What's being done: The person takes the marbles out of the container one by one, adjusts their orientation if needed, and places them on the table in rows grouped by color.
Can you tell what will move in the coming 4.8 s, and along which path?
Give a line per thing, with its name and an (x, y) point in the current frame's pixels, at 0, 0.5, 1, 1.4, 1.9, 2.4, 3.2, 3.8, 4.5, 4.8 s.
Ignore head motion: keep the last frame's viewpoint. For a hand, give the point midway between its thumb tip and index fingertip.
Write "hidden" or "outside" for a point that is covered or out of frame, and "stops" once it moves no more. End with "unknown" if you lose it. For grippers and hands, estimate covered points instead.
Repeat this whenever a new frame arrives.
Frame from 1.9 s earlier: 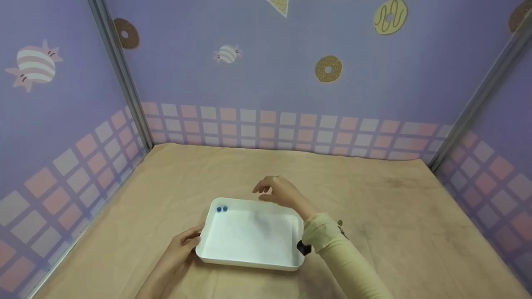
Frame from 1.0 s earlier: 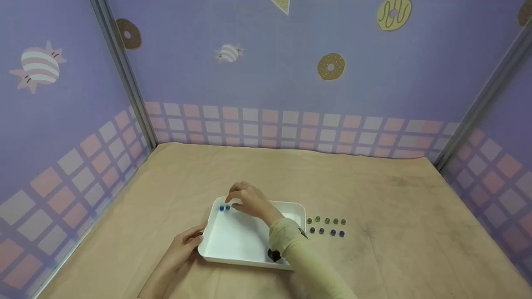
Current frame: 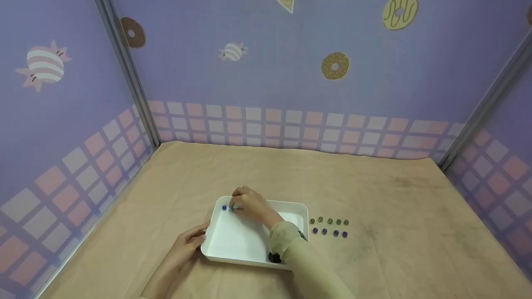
blue glass marble: (232, 208) (231, 208) (229, 211) (230, 213) (230, 215) (233, 210) (258, 198) (296, 203) (341, 214) (348, 221)
right hand: (229, 205) (227, 203) (225, 207) (227, 209) (228, 211) (230, 206) (255, 196) (294, 199) (337, 210) (346, 217)

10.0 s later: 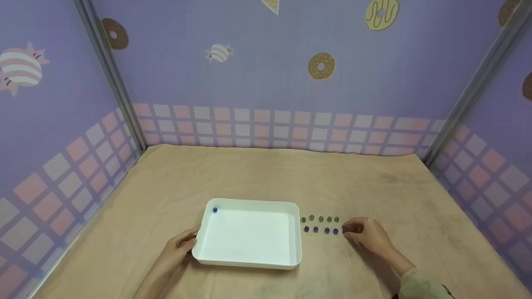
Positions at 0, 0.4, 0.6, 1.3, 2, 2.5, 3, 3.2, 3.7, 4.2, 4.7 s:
right hand: (340, 227) (341, 227) (342, 227) (356, 203) (352, 193) (339, 179) (315, 169) (302, 166) (265, 166) (235, 180) (218, 197)

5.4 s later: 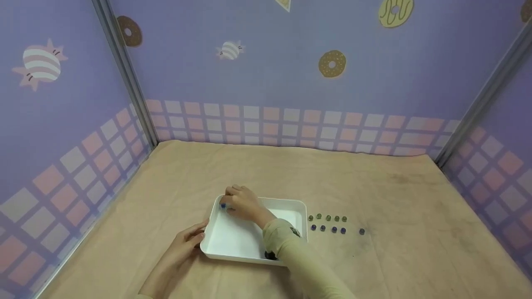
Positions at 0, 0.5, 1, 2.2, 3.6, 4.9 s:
blue glass marble: (223, 205) (225, 206) (226, 205) (230, 192) (309, 196) (375, 218)
right hand: (221, 203) (222, 202) (222, 203) (227, 189) (307, 193) (370, 214)

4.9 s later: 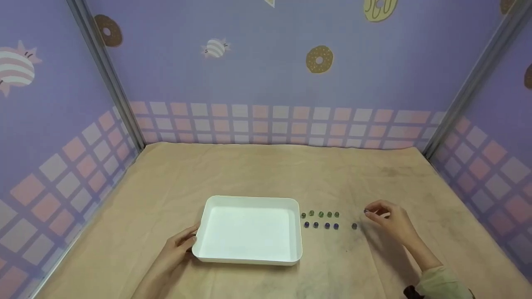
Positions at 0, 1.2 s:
blue glass marble: (367, 212) (366, 227)
right hand: (362, 208) (362, 222)

